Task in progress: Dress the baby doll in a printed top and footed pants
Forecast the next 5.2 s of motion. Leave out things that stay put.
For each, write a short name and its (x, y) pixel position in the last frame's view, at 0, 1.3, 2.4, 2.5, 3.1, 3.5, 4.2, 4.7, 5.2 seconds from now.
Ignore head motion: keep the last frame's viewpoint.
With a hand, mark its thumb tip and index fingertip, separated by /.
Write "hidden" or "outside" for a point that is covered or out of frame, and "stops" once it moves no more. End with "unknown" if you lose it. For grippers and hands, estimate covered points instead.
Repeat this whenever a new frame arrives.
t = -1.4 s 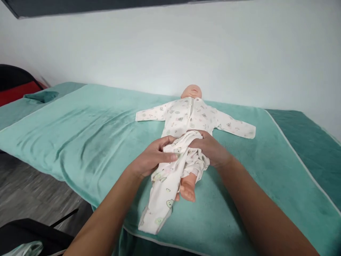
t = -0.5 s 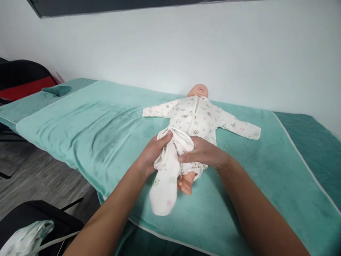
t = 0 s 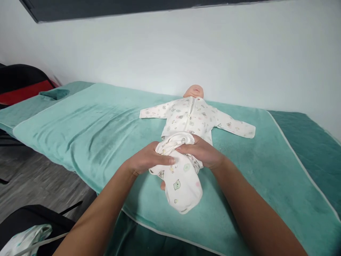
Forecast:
white printed baby pants: (180, 169) (171, 184) (170, 154) (171, 153) (176, 160) stops
white printed baby top: (191, 117) (191, 117) (191, 117) (191, 117) (190, 116) (189, 112) (190, 124) (188, 124) (186, 121)
left hand: (174, 155)/(178, 153) (158, 165)/(160, 165) (164, 131)/(162, 137) (159, 126)/(161, 137) (171, 138)/(172, 129) (179, 128)/(183, 126) (142, 115)/(145, 120) (142, 128)/(142, 122) (160, 132)/(162, 131)
right hand: (175, 148)/(167, 144) (167, 165)/(171, 167) (180, 144)/(175, 140) (178, 145)/(176, 143) (189, 141)/(195, 137) (194, 133)/(196, 136) (249, 143)/(249, 135) (245, 155)/(244, 152) (214, 153)/(213, 151)

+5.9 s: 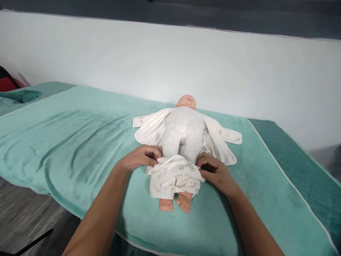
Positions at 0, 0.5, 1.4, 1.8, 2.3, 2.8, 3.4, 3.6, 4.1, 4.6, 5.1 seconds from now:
white printed baby pants: (175, 175) (174, 173) (177, 165) (177, 165) (174, 164) (174, 165) (178, 165) (176, 165) (180, 159) (179, 156) (179, 157)
left hand: (160, 165)/(160, 163) (159, 155)/(156, 155) (163, 144)/(162, 144) (164, 151)/(164, 145) (161, 155)/(164, 145) (162, 150)/(165, 144) (166, 157)/(161, 151) (165, 151)/(160, 145) (168, 139)/(160, 136) (168, 133)/(166, 127) (171, 131)/(166, 132)
right hand: (195, 168)/(199, 168) (197, 172)/(202, 174) (198, 148)/(198, 151) (193, 162)/(189, 160) (188, 163)/(181, 157) (189, 161)/(184, 159) (190, 157)/(186, 156) (193, 152)/(191, 152) (204, 147)/(202, 137) (200, 136)/(202, 133) (202, 136)/(198, 135)

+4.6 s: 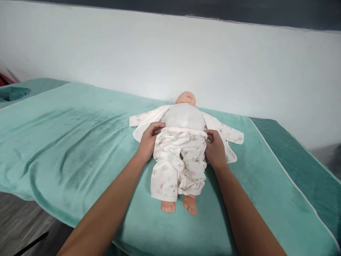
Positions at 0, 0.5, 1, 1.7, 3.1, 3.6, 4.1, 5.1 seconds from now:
white printed baby pants: (179, 158) (179, 159) (181, 153) (177, 149) (179, 154) stops
left hand: (166, 134)/(165, 127) (170, 131)/(165, 132) (171, 119)/(166, 118) (165, 111)/(162, 113) unknown
right hand: (201, 136)/(203, 133) (203, 137)/(199, 135) (201, 130)/(202, 129) (196, 130)/(197, 126) (194, 130)/(195, 119) (194, 128)/(195, 119) (194, 126)/(194, 121) (200, 125)/(200, 123)

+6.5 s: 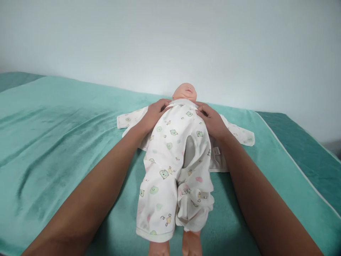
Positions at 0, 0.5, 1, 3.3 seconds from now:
left hand: (173, 106)/(168, 110) (167, 101)/(163, 103) (170, 114)/(175, 107) unknown
right hand: (195, 110)/(198, 117) (196, 103)/(201, 108) (198, 109)/(190, 106) unknown

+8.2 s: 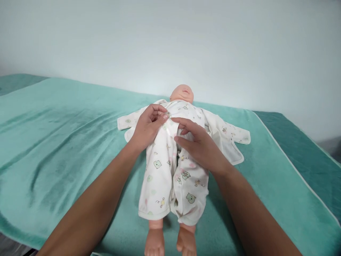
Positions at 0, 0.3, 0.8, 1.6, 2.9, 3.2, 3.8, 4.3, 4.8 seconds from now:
left hand: (169, 114)/(166, 112) (167, 114)/(164, 111) (172, 122)/(173, 124) (167, 120)/(171, 120) (164, 121)/(176, 124) (163, 123)/(176, 130) (164, 140)/(166, 127) (144, 211)/(145, 198) (141, 213)/(141, 213)
right hand: (178, 137)/(171, 121) (178, 136)/(171, 125) (179, 130)/(178, 122) (185, 131)/(183, 121) (187, 129)/(179, 128) (190, 129)/(182, 128) (177, 138)/(172, 134) (191, 152)/(185, 150) (170, 212)/(165, 210)

